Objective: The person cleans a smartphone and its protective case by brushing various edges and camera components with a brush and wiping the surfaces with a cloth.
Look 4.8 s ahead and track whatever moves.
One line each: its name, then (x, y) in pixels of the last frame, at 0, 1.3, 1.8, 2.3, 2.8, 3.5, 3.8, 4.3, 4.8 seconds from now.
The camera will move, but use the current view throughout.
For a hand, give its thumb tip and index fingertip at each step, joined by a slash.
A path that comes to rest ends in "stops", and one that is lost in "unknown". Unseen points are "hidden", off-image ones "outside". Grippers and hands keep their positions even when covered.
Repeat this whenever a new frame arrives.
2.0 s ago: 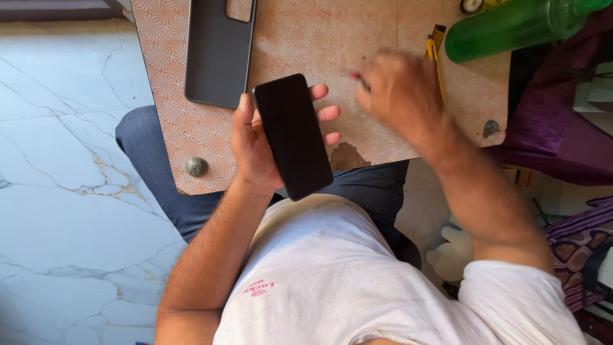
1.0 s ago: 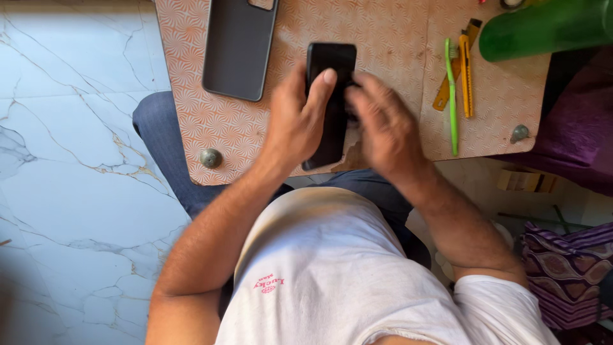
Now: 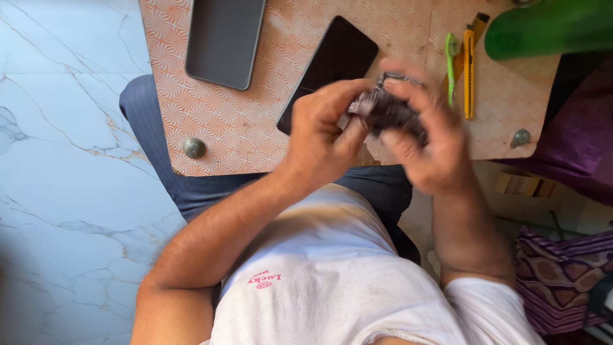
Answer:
black smartphone: (328, 79) (310, 67) (314, 59) (323, 63) (323, 63) (323, 63) (329, 75) (329, 63) (319, 54)
dark patterned cloth: (387, 111) (323, 26) outside (395, 38) (395, 38) (395, 38) (384, 46) (333, 83) (307, 85)
left hand: (373, 120)/(380, 93) (318, 133)/(259, 93) (315, 131)/(255, 92) (274, 163)/(222, 142) (273, 169)/(216, 142) (318, 149)/(282, 110) (331, 145)/(285, 91) (327, 137)/(276, 87) (322, 133)/(271, 84)
right hand: (385, 131)/(398, 88) (316, 55)/(305, 41) (429, 6)/outside (281, 146)/(279, 95) (269, 109)/(271, 109) (485, 173)/(500, 157) (409, 46)/(393, 23) (350, 76)/(336, 57) (323, 95)/(311, 78)

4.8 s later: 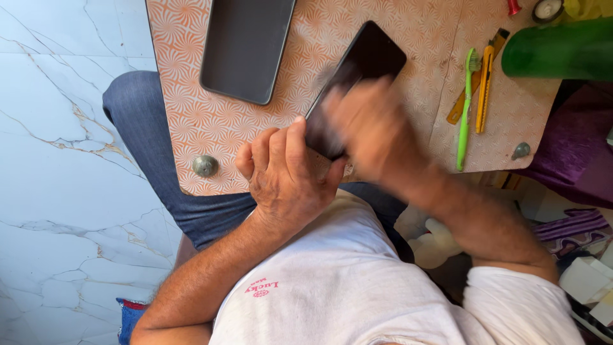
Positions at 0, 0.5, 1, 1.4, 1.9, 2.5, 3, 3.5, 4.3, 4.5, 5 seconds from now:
black smartphone: (352, 88) (348, 89) (356, 72) (344, 87) (345, 92) (354, 74) (352, 96) (360, 81) (345, 94) (370, 63) (371, 70)
dark patterned cloth: (330, 113) (340, 93) (318, 115) (331, 71) (348, 52) (333, 141) (365, 52) (320, 140) (355, 86) (333, 143) (336, 155)
left hand: (340, 161)/(299, 118) (342, 156)/(300, 116) (344, 151)/(301, 113) (342, 151)/(299, 113) (341, 150)/(297, 114) (331, 148)/(297, 111) (344, 157)/(298, 120) (337, 158)/(301, 117) stops
right hand: (344, 123)/(335, 106) (352, 81)/(342, 63) (328, 122)/(314, 104) (346, 84)/(336, 71) (362, 54)/(350, 32) (343, 155)/(329, 144) (366, 61)/(369, 45) (327, 204)/(310, 131) (330, 86)/outside (291, 137)/(302, 45) (293, 140)/(297, 48)

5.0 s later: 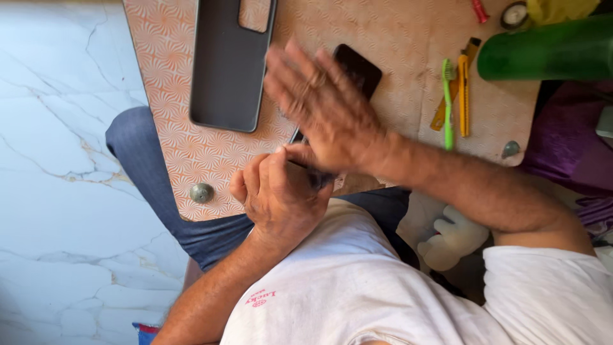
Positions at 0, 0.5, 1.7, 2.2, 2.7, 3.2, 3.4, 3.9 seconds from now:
black smartphone: (343, 91) (314, 141) (324, 137) (330, 117) (325, 112) (324, 95) (322, 97) (325, 92)
dark patterned cloth: (321, 172) (322, 137) (331, 109) (449, 96) (298, 168) (286, 146) (295, 159) (286, 140)
left hand: (326, 173)/(279, 145) (328, 179)/(278, 156) (331, 181)/(277, 159) (328, 185)/(277, 154) (316, 171)/(267, 158) (307, 166)/(262, 145) (318, 170)/(259, 145) (321, 172)/(264, 145)
right hand: (280, 161)/(273, 78) (305, 107)/(305, 31) (336, 135)/(349, 60) (465, 109)/(472, 89) (312, 169)/(300, 162) (298, 151)/(291, 143) (310, 164)/(297, 155) (307, 146)/(292, 129)

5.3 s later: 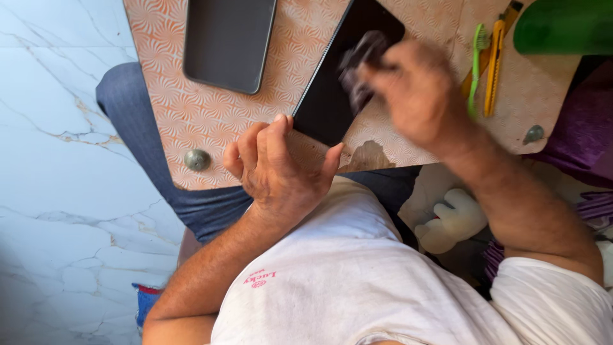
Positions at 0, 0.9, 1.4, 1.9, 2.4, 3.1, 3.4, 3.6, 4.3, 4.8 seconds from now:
black smartphone: (345, 72) (356, 91) (365, 93) (379, 93) (387, 103) (392, 111) (390, 108) (385, 108) (357, 103) (341, 100)
dark patterned cloth: (362, 69) (334, 48) (401, 37) (377, 72) (448, 82) (456, 87) (441, 85) (453, 76) (362, 67) (350, 97)
left hand: (336, 142)/(277, 116) (341, 154)/(289, 124) (339, 155)/(292, 122) (359, 157)/(315, 111) (339, 142)/(330, 110) (338, 118)/(320, 117) (337, 117)/(317, 114) (333, 119)/(312, 114) (322, 152)/(293, 113) (322, 152)/(278, 110)
right hand: (370, 79)/(361, 67) (345, 72)/(338, 55) (402, 60)/(402, 33) (380, 86)/(383, 73) (437, 92)/(451, 69) (459, 99)/(458, 77) (434, 101)/(448, 80) (445, 90)/(477, 63) (376, 81)/(367, 68) (351, 111)/(342, 112)

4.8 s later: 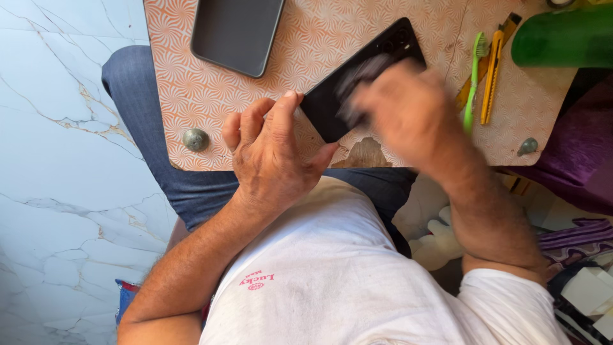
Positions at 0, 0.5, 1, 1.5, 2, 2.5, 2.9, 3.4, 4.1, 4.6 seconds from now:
black smartphone: (360, 80) (364, 76) (372, 71) (410, 70) stops
dark grey phone case: (238, 24) (238, 24) (238, 24) (238, 24) outside (331, 49) (319, 61) (327, 63) (326, 72) (320, 81)
dark patterned cloth: (362, 88) (327, 72) (345, 100) (352, 155) (365, 98) (380, 114) (461, 110) (343, 71) (360, 53) (357, 58)
left hand: (331, 145)/(292, 93) (327, 146)/(281, 88) (328, 142)/(280, 90) (316, 135)/(271, 80) outside (314, 50)/(304, 46) (283, 59)/outside (279, 53)/outside (300, 44)/outside (297, 52)/outside
right hand: (363, 103)/(354, 103) (331, 77)/(324, 72) (353, 120)/(348, 101) (368, 166)/(353, 150) (369, 98)/(370, 77) (384, 101)/(382, 71) (482, 96)/(506, 74) (335, 109)/(326, 85) (353, 85)/(357, 50) (353, 92)/(355, 68)

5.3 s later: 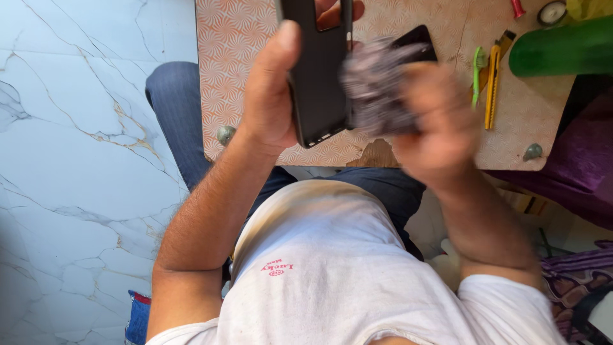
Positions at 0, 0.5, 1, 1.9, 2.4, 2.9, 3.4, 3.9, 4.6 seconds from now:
dark grey phone case: (319, 62) (314, 62) (309, 57) (314, 71) (289, 81) (321, 84) (325, 85) (318, 102) (315, 110)
dark patterned cloth: (381, 86) (327, 113) (314, 132) (338, 154) (399, 143) (318, 152) (318, 146) (352, 178) (459, 70)
left hand: (280, 32)/(333, 9) (278, 22)/(329, 19) (271, 16)/(322, 19) (261, 26)/(324, 32) (212, 74)/(335, 37) (281, 90)/(311, 14) (264, 72)/(318, 20) (254, 53)/(325, 33) (257, 60)/(328, 38)
right hand: (386, 109)/(394, 88) (330, 131)/(323, 114) (320, 145)/(310, 123) (334, 161)/(327, 139) (415, 139)/(414, 120) (327, 159)/(310, 138) (320, 148)/(311, 130) (372, 202)/(365, 162) (466, 70)/(482, 46)

